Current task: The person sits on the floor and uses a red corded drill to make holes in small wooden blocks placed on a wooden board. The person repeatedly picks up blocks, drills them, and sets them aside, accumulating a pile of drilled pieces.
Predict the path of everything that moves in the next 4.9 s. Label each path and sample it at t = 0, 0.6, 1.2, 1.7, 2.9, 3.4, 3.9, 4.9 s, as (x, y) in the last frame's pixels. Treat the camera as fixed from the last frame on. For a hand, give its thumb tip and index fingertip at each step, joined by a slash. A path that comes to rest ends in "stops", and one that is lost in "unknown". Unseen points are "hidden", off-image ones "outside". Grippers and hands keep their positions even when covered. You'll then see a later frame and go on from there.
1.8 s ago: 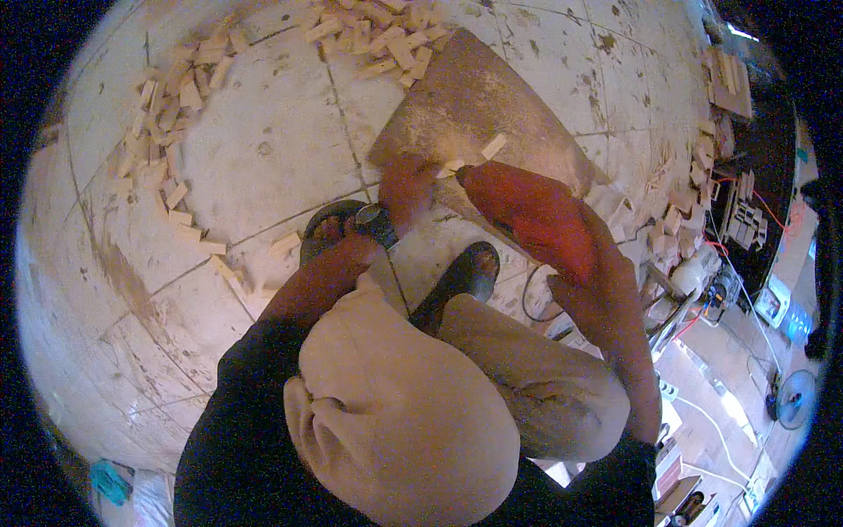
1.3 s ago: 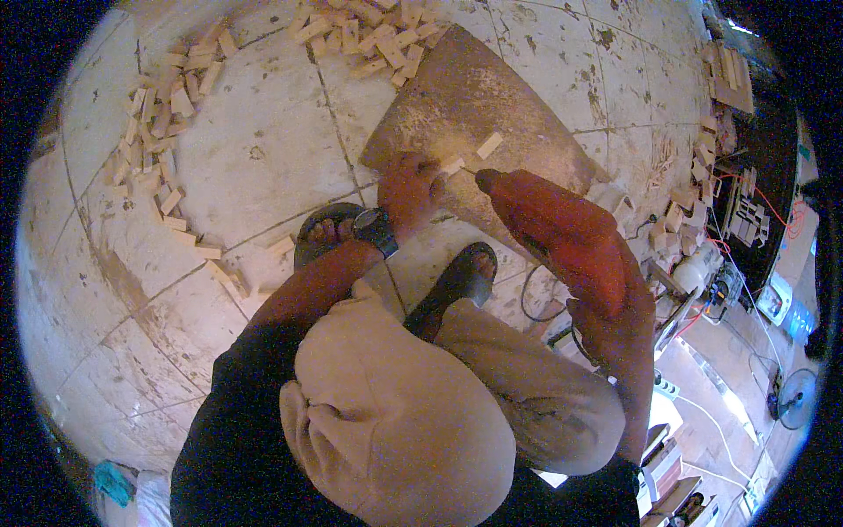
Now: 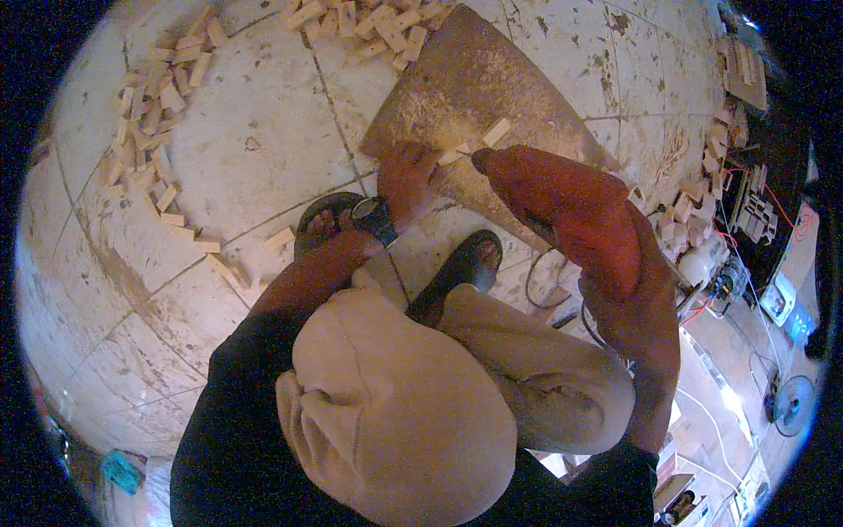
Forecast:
red corded drill: (564, 207) (542, 195) (545, 203) (618, 225) (560, 220) (556, 214) (549, 209) (542, 195)
small wooden block: (453, 154) (452, 157) (454, 154) (414, 41) hidden hidden hidden hidden
small wooden block: (497, 132) (497, 132) (497, 132) (497, 132) (460, 151) stops
left hand: (440, 172)/(439, 154) (440, 171)/(441, 156) (438, 169)/(437, 157) (438, 84)/(417, 57) (454, 168)/(448, 146) (451, 170)/(449, 149) (451, 166)/(451, 147) (453, 163)/(451, 152)
right hand: (591, 281)/(610, 197) (572, 260)/(588, 169) (577, 287)/(595, 207) (608, 286)/(633, 234) (577, 294)/(607, 225) (580, 281)/(603, 204) (572, 271)/(591, 191) (557, 258)/(580, 179)

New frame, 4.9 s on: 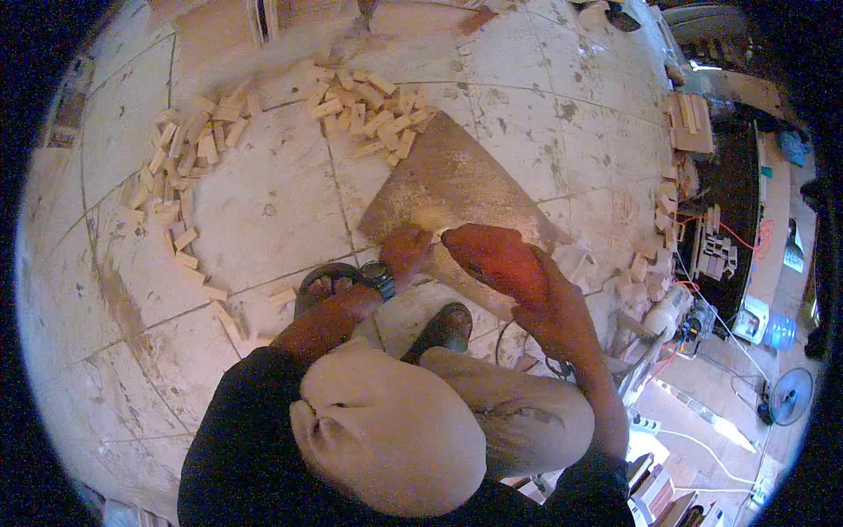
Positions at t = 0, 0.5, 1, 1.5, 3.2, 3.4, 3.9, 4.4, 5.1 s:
red corded drill: (501, 261) (543, 275) (527, 275) (525, 275) (532, 270) (565, 266) (552, 275) (541, 282) (562, 294)
small wooden block: (436, 237) (443, 236) (433, 236) (433, 240) (443, 235) (421, 199) (420, 140) stops
left hand: (428, 248)/(427, 239) (432, 254)/(428, 244) (432, 247)/(427, 241) (432, 254)/(427, 243) (447, 249)/(443, 244) (429, 210)/(425, 204) (270, 123)/(260, 84) (273, 234)/(266, 204) (471, 244)/(483, 216)
right hand: (516, 309)/(530, 245) (554, 340)/(580, 274) (542, 332)/(563, 272) (545, 329)/(561, 273) (545, 325)/(561, 273) (552, 316)/(569, 268) (559, 334)/(573, 296) (555, 334)/(573, 282) (567, 342)/(584, 296)

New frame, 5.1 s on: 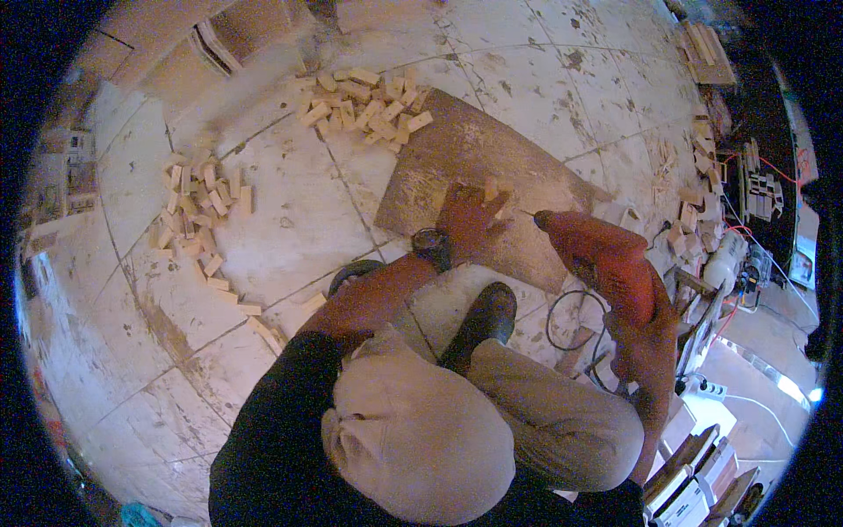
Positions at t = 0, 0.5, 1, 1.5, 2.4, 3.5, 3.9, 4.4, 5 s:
red corded drill: (599, 257) (561, 263) (546, 255) (540, 257) (538, 261) (533, 250) (551, 255) (543, 252) (534, 243)
small wooden block: (457, 198) (447, 221) (448, 222) (452, 223) stops
small wooden block: (506, 192) (506, 164) stops
left hand: (500, 217)/(507, 185) (439, 233)/(444, 214) (442, 220)/(437, 212) (448, 239)/(438, 220) (452, 240)/(441, 223) stops
right hand: (611, 311)/(624, 256) (583, 322)/(594, 257) (575, 315)/(588, 246) (567, 319)/(580, 247) (571, 313)/(577, 242) (573, 313)/(574, 238) (582, 320)/(592, 246) (577, 318)/(587, 242) (568, 308)/(567, 217)

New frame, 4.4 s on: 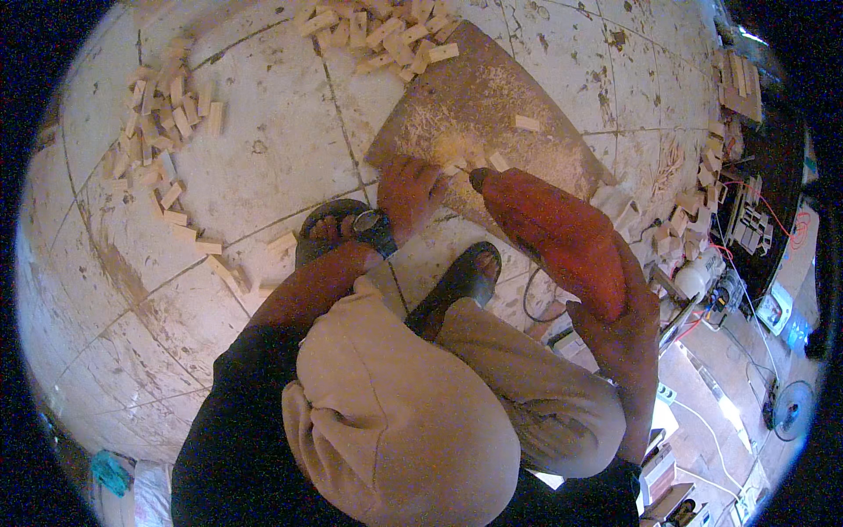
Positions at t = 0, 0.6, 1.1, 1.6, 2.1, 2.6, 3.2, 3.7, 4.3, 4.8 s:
red corded drill: (556, 233) (557, 227) (548, 216) (535, 213) (585, 230) (611, 241) (578, 249) (559, 237) (550, 234) (538, 226)
small wooden block: (452, 166) (453, 168) (453, 169) (450, 172) (455, 165) (417, 92) hidden hidden hidden hidden
small wooden block: (479, 161) (479, 161) (479, 161) (479, 161) (479, 161) (479, 161) (450, 169) stops
left hand: (447, 182)/(438, 172) (445, 186)/(437, 175) (446, 185)/(439, 176) (448, 185)/(442, 175) (439, 176)/(432, 168) (431, 102)/(432, 96) (440, 182)/(439, 162) stops
right hand: (577, 313)/(604, 236) (577, 306)/(599, 211) (573, 281)/(590, 183) (562, 282)/(575, 202) (604, 305)/(643, 239) (612, 308)/(645, 261) (580, 316)/(616, 250) (569, 302)/(608, 228) (569, 302)/(597, 235) (564, 285)/(581, 210)

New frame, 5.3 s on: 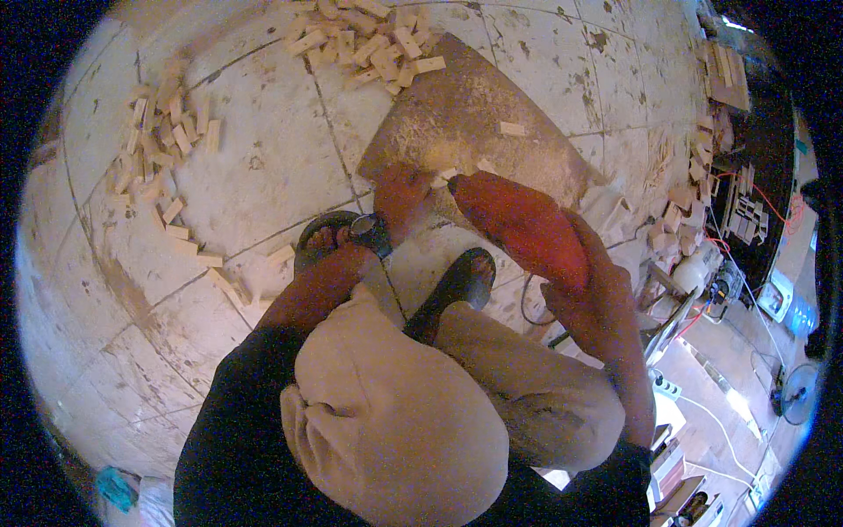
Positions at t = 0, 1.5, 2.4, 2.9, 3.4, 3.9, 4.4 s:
red corded drill: (524, 224) (547, 238) (546, 229) (535, 222) (527, 215) (524, 219) (586, 250)
small wooden block: (444, 177) (442, 176) (442, 183) (444, 185) (448, 181) (455, 177) (435, 129)
left hand: (432, 195)/(435, 176) (436, 190)/(429, 177) (440, 201)/(431, 185) (440, 204)/(433, 189) (442, 200)/(437, 185) (443, 191)/(444, 176) (440, 149)/(431, 129)
right hand: (547, 289)/(567, 210) (567, 312)/(593, 238) (573, 293)/(591, 225) (570, 283)/(580, 214) (552, 276)/(567, 204) (550, 287)/(558, 214) (591, 320)/(616, 266)

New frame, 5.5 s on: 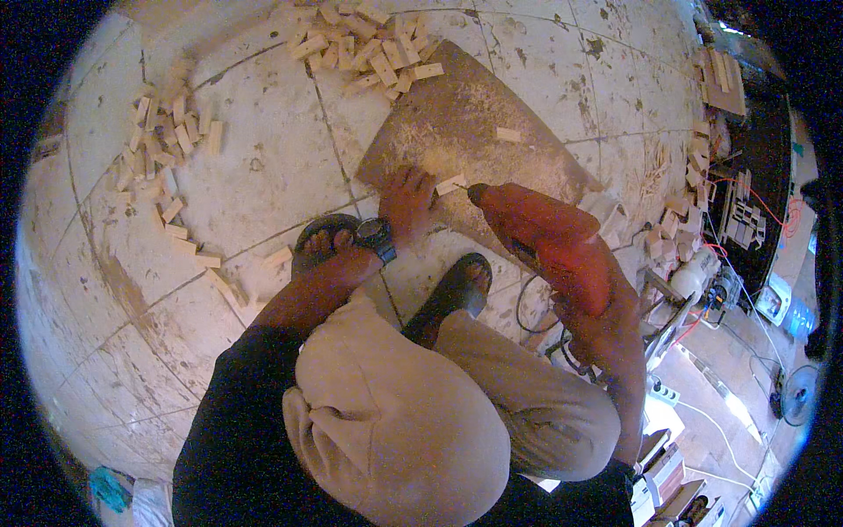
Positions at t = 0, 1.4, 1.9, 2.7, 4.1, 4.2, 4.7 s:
red corded drill: (547, 238) (541, 222) (541, 219) (569, 223) (563, 218) (563, 219) (555, 220)
right hand: (557, 302)/(588, 235) (570, 280)/(576, 212) (573, 277)/(577, 212) (581, 290)/(601, 234) (575, 282)/(587, 233) (574, 282)/(587, 233) (568, 288)/(587, 219)

